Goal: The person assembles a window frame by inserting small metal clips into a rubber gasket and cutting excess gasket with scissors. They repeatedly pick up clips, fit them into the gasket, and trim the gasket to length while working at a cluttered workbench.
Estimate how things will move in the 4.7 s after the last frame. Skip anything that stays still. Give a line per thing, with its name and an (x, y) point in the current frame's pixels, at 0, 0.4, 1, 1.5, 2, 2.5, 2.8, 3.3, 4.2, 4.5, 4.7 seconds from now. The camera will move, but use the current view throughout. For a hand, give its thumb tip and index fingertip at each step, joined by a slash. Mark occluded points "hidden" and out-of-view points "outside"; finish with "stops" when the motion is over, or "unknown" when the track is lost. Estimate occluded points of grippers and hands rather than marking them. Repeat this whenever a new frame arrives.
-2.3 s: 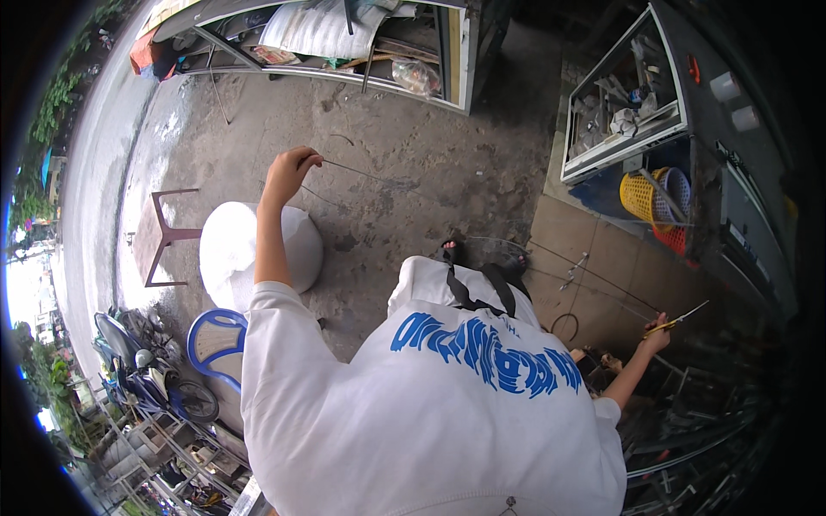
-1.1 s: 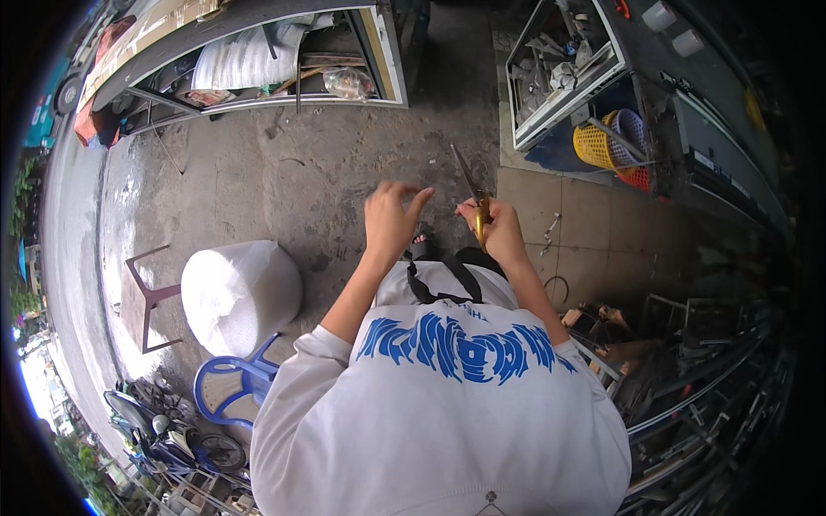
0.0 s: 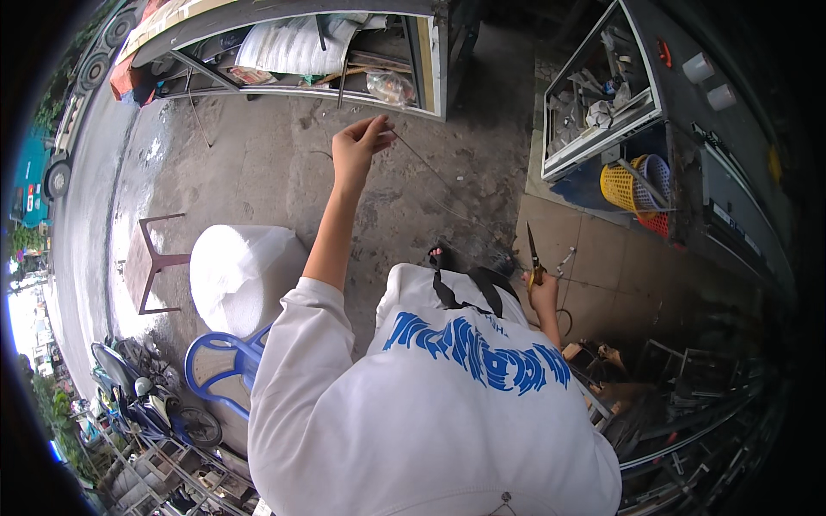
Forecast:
yellow-handled scissors: (536, 262) (508, 241) (505, 244) (512, 258) (511, 261) (490, 241) (491, 240) (499, 248) (500, 236) (499, 239) (501, 243)
thin grey gasket cord: (452, 191) (494, 248) (487, 234) (466, 201) (453, 192) (471, 211) (475, 201) (477, 202) (480, 215) stops
left hand: (373, 117)/(381, 120) (488, 236)/(487, 251) (469, 199)/(475, 203) (414, 121)/(419, 120) (390, 106)/(396, 106) (454, 165)/(451, 165) (471, 190)/(472, 192) (467, 174)/(466, 179) (473, 205)/(468, 209) (475, 210)/(470, 215) (477, 213)/(471, 218)
right hand: (525, 274)/(528, 278) (499, 244)/(502, 250) (495, 253)/(499, 255) (498, 269)/(504, 274) (507, 271)/(512, 274) (500, 259)/(479, 276) (510, 254)/(477, 274) (511, 271)/(494, 291) (515, 248)/(501, 275) (506, 262)/(507, 273) (517, 254)/(505, 280)

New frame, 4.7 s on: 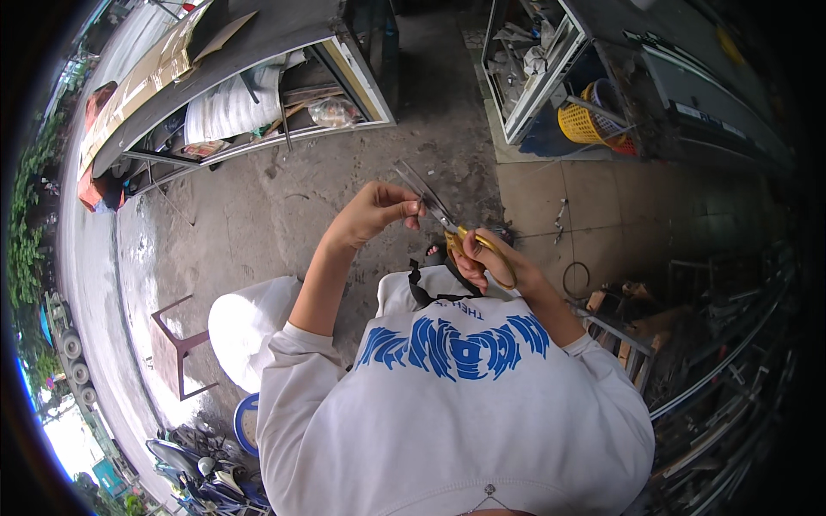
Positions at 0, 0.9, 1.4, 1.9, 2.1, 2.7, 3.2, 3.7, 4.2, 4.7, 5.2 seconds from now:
yellow-handled scissors: (454, 230) (445, 242) (510, 209) (556, 261) (611, 315) outside outside outside (417, 496) (450, 467) (590, 253)
thin grey gasket cord: (430, 212) (422, 229) (453, 234) (514, 283) (546, 298) (434, 273) (424, 366) (417, 426) (411, 465) (429, 214) (534, 137)
left hand: (421, 209)/(420, 215) (411, 228)/(412, 233) (437, 238)/(436, 248) (513, 290)/(507, 296) (500, 275)/(496, 273) (267, 64)/(275, 59) (283, 13)/(290, 10) (404, 140)/(415, 136) (431, 487)/(439, 483) (402, 36)/(403, 40) (521, 103)/(521, 104)
right hand: (472, 235)/(474, 263) (465, 237)/(466, 278) (474, 231)/(471, 233) (521, 276)/(517, 277) (589, 311)/(583, 310) (593, 501)/(590, 501) outside outside (404, 499)/(432, 471) (453, 461)/(457, 454) (579, 242)/(572, 250)

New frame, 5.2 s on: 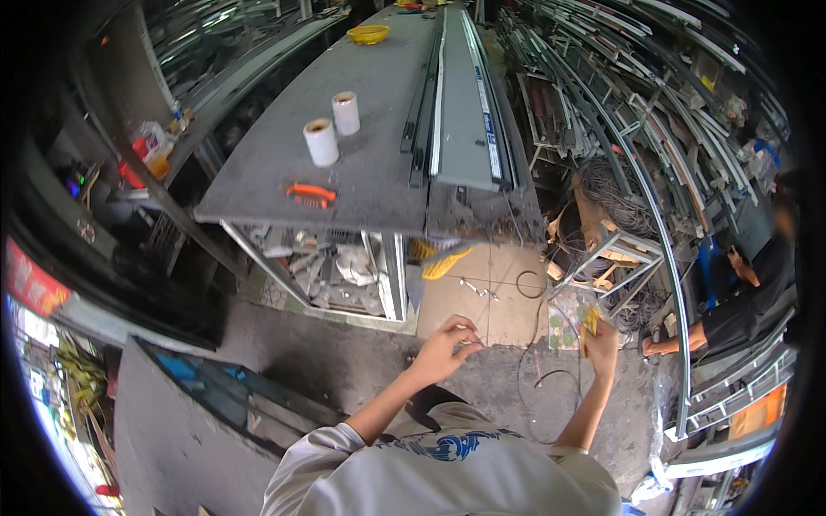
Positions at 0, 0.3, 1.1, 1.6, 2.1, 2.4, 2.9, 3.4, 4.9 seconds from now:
yellow-handled scissors: (592, 317) (411, 203) (372, 168) stops
thin grey gasket cord: (497, 339) (434, 292) (432, 188) (515, 200) (512, 187) (506, 185) (495, 192) (487, 190) (480, 188)
small black clip: hidden hidden (478, 126) (491, 144) (517, 162) (513, 165) (505, 169) (493, 166) (488, 153)
left hand: (480, 348)/(475, 346) (442, 304)/(444, 297) (430, 183)/(433, 188) (489, 152)/(485, 153) (496, 166)/(506, 180) (494, 172)/(502, 181) (487, 177)/(495, 184) (474, 174)/(483, 181) (480, 193)/(477, 190)
right hand: (582, 323)/(583, 329) (416, 212)/(427, 212) (431, 190)/(428, 193) (524, 209)/(517, 211) (512, 193)/(512, 190) (507, 192)/(509, 189) (500, 196)/(502, 190) (492, 192)/(494, 187) (500, 188)/(476, 189)

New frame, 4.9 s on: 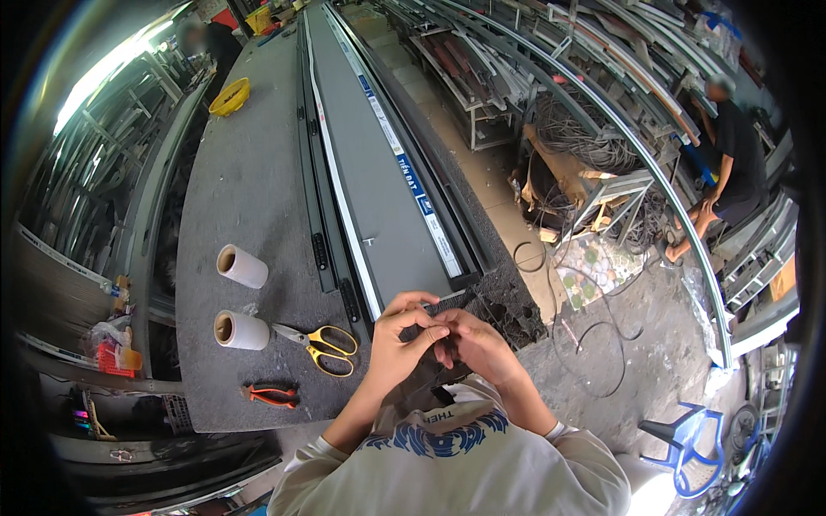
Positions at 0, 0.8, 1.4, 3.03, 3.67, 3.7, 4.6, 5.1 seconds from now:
thin grey gasket cord: (441, 324) (450, 350) (447, 353) (439, 367) (440, 370) (440, 370) (441, 333) (401, 321)
small silver metal clip: (369, 240) (359, 238) (352, 236) (436, 310) (438, 313) (438, 313) (451, 322) (442, 327)
left hand: (445, 330)/(439, 325) (378, 249)/(371, 242) (371, 228)/(364, 226) (425, 304)/(434, 301) (428, 308)/(435, 304) (428, 308)/(436, 304) (441, 319)/(439, 318) (300, 290)/(302, 291)
right hand: (468, 317)/(438, 324) (454, 313)/(457, 320) (451, 312)/(457, 321) (447, 323)/(451, 319) (447, 324)/(451, 318) (448, 325)/(451, 319) (442, 330)/(445, 317) (443, 335)/(447, 319)

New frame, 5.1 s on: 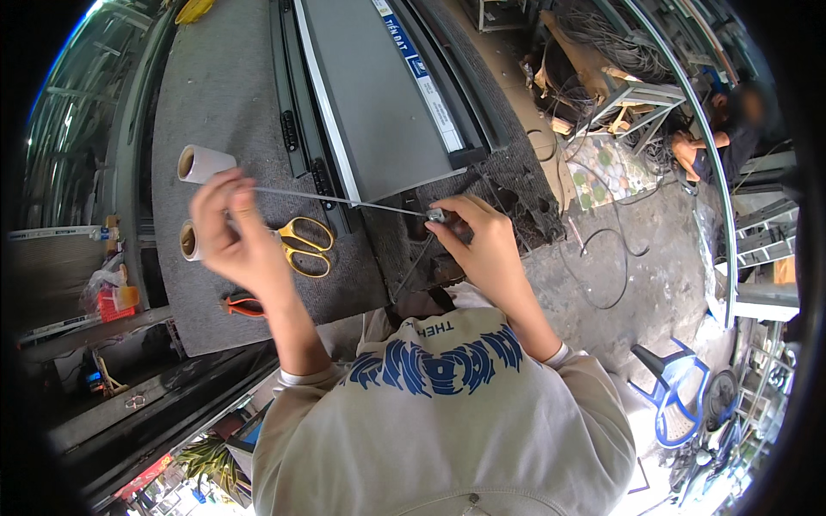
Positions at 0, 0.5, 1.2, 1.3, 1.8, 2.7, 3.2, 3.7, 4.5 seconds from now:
thin grey gasket cord: (381, 208) (426, 233) (418, 270) (421, 260) (412, 224) (408, 200) (401, 205) (429, 209) (411, 210)
small silver metal clip: (435, 215) hidden hidden hidden (405, 214) (428, 232) hidden hidden (409, 213)
left hand: (245, 180)/(249, 181) (425, 219)/(422, 212) (414, 247)/(419, 234) (411, 239)/(408, 229) (405, 212)/(408, 194) (360, 185)/(373, 195) (386, 188)/(391, 187) (422, 227)/(434, 219) (412, 210)/(414, 193)
right hand: (437, 226)/(443, 205) (425, 243)/(422, 223) (427, 219)/(430, 242) (427, 203)/(427, 224) (414, 213)/(419, 226) (428, 210)/(424, 201) (414, 215)/(412, 192) (431, 204)/(425, 213) (418, 224)/(426, 227)

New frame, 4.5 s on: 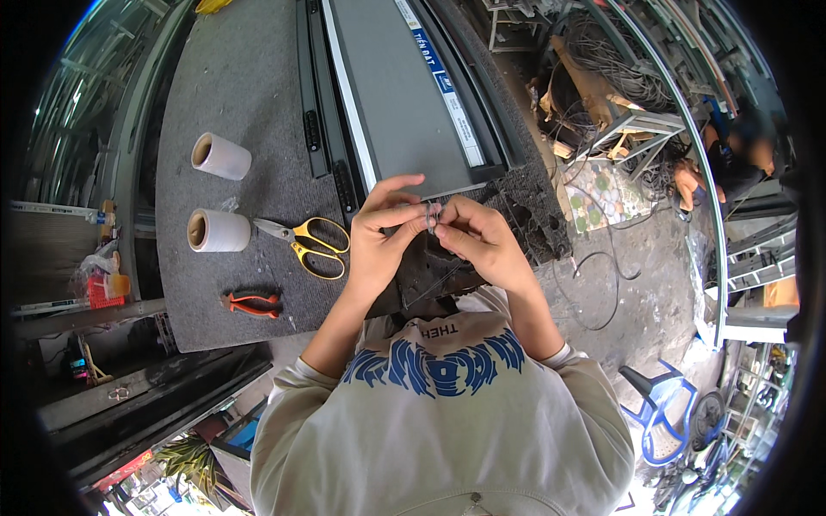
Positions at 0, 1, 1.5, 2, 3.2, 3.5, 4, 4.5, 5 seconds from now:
yellow-handled scissors: (293, 235) (293, 235) (293, 235) (293, 235) (293, 235) (293, 235) (289, 218) (504, 117) (553, 187)
thin grey gasket cord: (432, 219) (410, 226) (371, 262) (411, 286) (424, 346) (350, 309) (390, 298) (514, 281) (533, 291)
small silver metal clip: (431, 222) (406, 253) (394, 267) (404, 261) (297, 288) (323, 311) (347, 326) (404, 341) (427, 352)
left hand: (433, 219)/(437, 203) (355, 197)/(360, 197) (298, 207)/(299, 203) (347, 287)/(341, 272) (310, 286)/(320, 289) (334, 315)/(350, 326) (359, 323)/(375, 332) (427, 336)/(430, 341) (447, 342)/(445, 354)
right hand: (438, 233)/(446, 236) (445, 242)/(434, 224) (438, 262)/(449, 245) (427, 269)/(430, 263) (561, 430)/(566, 432) (370, 264)/(368, 243) (340, 234)/(341, 218) (503, 128)/(520, 127) (557, 203)/(563, 196)

